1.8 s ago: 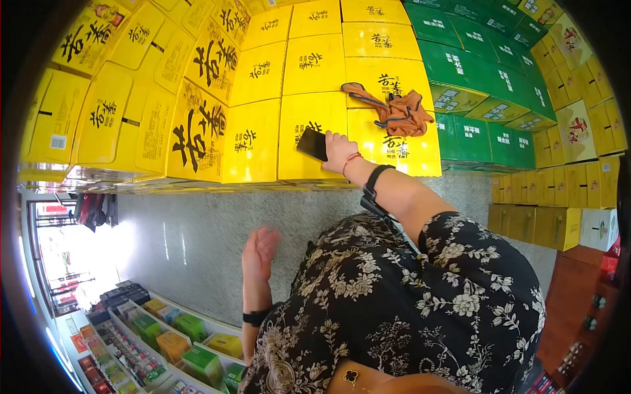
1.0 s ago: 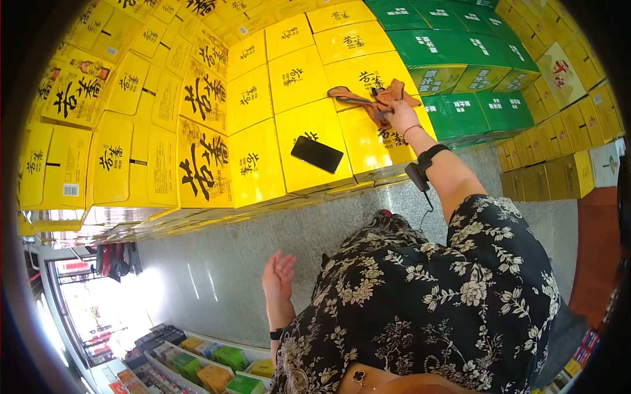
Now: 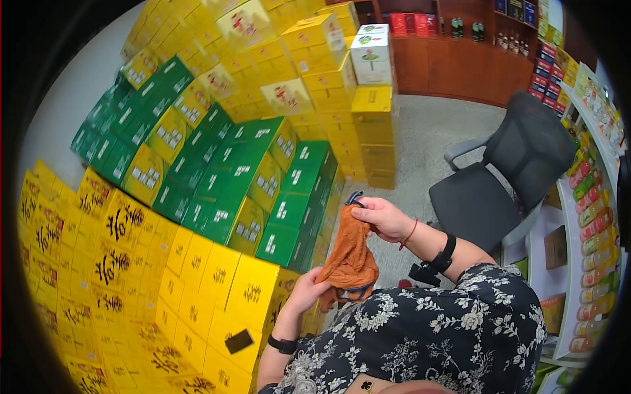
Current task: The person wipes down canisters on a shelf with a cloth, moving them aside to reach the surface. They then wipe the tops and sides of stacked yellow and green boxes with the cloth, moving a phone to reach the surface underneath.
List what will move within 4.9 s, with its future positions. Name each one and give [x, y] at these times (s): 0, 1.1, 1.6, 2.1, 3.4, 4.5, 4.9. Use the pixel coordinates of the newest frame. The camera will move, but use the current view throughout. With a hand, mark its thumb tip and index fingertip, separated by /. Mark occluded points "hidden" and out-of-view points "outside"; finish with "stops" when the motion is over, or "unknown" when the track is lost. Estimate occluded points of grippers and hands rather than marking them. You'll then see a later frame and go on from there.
orange cloth with dark trim: [350, 258] [403, 81] [438, 52] [465, 47] [456, 39] [464, 25] [466, 16]
left hand: [334, 280]/[335, 272] [385, 63]/[394, 67] [432, 38]/[439, 42] [462, 37]/[468, 41] [454, 33]/[458, 37] [458, 25]/[458, 25] [456, 21]/[451, 17]
right hand: [353, 210]/[351, 219] [431, 92]/[428, 92] [476, 98]/[474, 97] [492, 120]/[492, 122] [478, 58]/[478, 58] [467, 20]/[466, 22] [465, 13]/[465, 12]

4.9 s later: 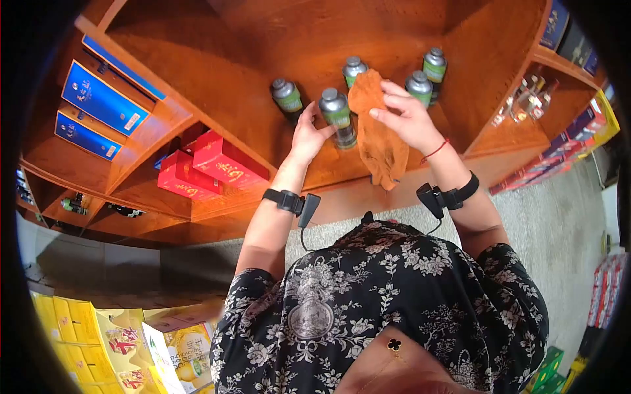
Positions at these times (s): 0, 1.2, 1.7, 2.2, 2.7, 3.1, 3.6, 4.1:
orange cloth with dark trim: [380, 133] [340, 114] [360, 124] [352, 121] [363, 145] [354, 118] [364, 146] [363, 146]
left hand: [334, 127]/[313, 103] [342, 112]/[327, 95] [343, 119]/[322, 94] [343, 118]/[324, 92] stops
right hand: [374, 115]/[370, 100] [320, 84]/[317, 85] [332, 89]/[334, 78] [339, 106]/[341, 92] [355, 107]/[353, 108] [346, 88]/[339, 84] [356, 112]/[350, 112] [358, 117]/[359, 118]

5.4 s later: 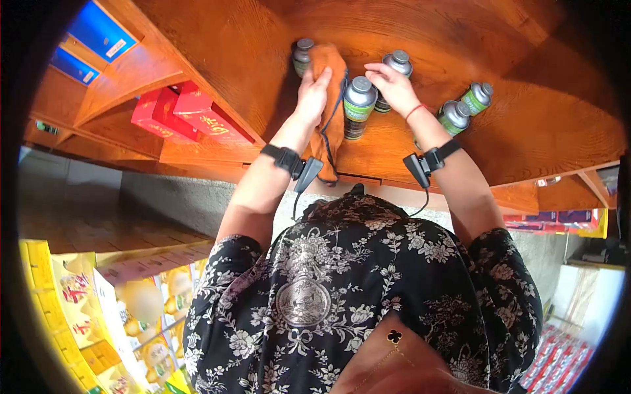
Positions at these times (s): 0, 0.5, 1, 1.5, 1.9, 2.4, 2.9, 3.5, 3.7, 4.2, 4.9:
orange cloth with dark trim: [331, 108] [337, 142] [342, 119] [343, 136] [341, 103] [342, 145] [339, 107] [322, 98] [309, 67] [306, 72] [308, 83]
left hand: [329, 69]/[321, 60] [331, 112]/[324, 116] [333, 86]/[331, 85] [334, 95]/[332, 99] [337, 76]/[332, 77] [336, 112]/[331, 117] [336, 80]/[330, 78] [309, 82]/[304, 82] [304, 66]/[293, 61] [313, 81]/[306, 77] [308, 88]/[293, 81]

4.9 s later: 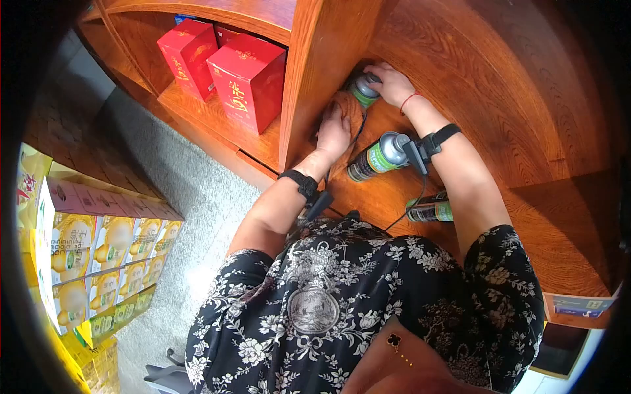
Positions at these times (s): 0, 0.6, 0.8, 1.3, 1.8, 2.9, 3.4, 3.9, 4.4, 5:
orange cloth with dark trim: [349, 113] [348, 106] [343, 121] [351, 113] [359, 104] [360, 129] [347, 129] [346, 124] [338, 135] [349, 167]
silver canister with green and black label: [363, 93] [368, 102] [366, 103] [370, 100] [377, 98] [367, 100] [366, 103] [363, 99] stops
left hand: [347, 118]/[336, 103] [348, 115]/[342, 104] [346, 118]/[341, 107] [352, 110]/[347, 104] [358, 121]/[358, 106] [346, 131]/[350, 126] [340, 132]/[341, 126] [342, 126]/[342, 121] [337, 134]/[334, 119] [358, 145]/[357, 139]
right hand: [370, 85]/[366, 70] [379, 96]/[370, 81] [379, 97]/[370, 80] [380, 96]/[370, 80] [380, 95]/[369, 78] [378, 92]/[369, 77] [378, 92]/[369, 76] [372, 86]/[368, 72] [370, 82]/[366, 67] [397, 139]/[398, 133]

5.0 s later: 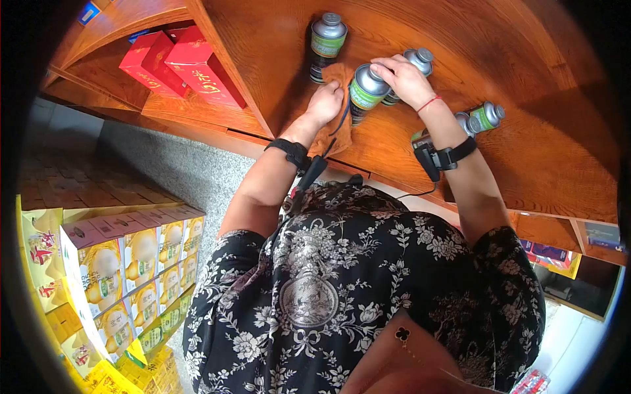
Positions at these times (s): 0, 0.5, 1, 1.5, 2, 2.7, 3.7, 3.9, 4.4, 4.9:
orange cloth with dark trim: [337, 113] [344, 92] [337, 124] [352, 112] [352, 131] [348, 137] [394, 98] [372, 118] [377, 111] [395, 93]
silver canister with green and black label: [365, 93] [369, 93] [363, 95] [365, 90] [371, 91] [374, 92] [377, 89] [381, 96] [386, 97] [386, 98]
left hand: [340, 89]/[339, 84] [343, 73]/[337, 62] [335, 114]/[335, 114] [345, 96]/[343, 97] [346, 102]/[347, 104] [344, 117]/[348, 117] [385, 81]/[389, 62] stops
right hand: [373, 70]/[375, 64] [374, 69]/[373, 61] [372, 67]/[369, 63] [370, 66]/[366, 60] [376, 68]/[371, 63] [393, 99]/[399, 85] [407, 90]/[397, 80] [383, 101]/[379, 96] [385, 86]/[377, 83] [406, 83]/[398, 75]

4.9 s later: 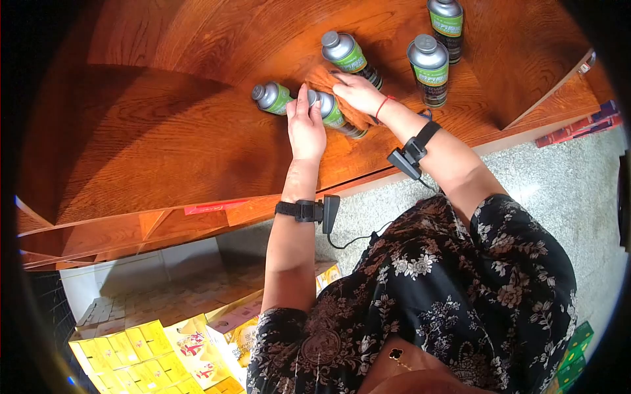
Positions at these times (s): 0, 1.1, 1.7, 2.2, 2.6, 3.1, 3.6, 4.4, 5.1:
orange cloth with dark trim: [340, 98] [393, 133] [448, 51] [454, 56] [446, 63] [457, 76] [456, 102] [452, 95] [450, 93]
left hand: [317, 104]/[306, 88] [318, 103]/[304, 87] [435, 48]/[419, 26] [435, 48]/[421, 34] stops
right hand: [334, 85]/[330, 80] [393, 127]/[390, 120] [453, 48]/[445, 33] [460, 67]/[457, 51] [446, 41]/[437, 42] [456, 55]/[447, 51] [452, 73]/[447, 71] [450, 64]/[445, 62] [450, 65]/[443, 66]

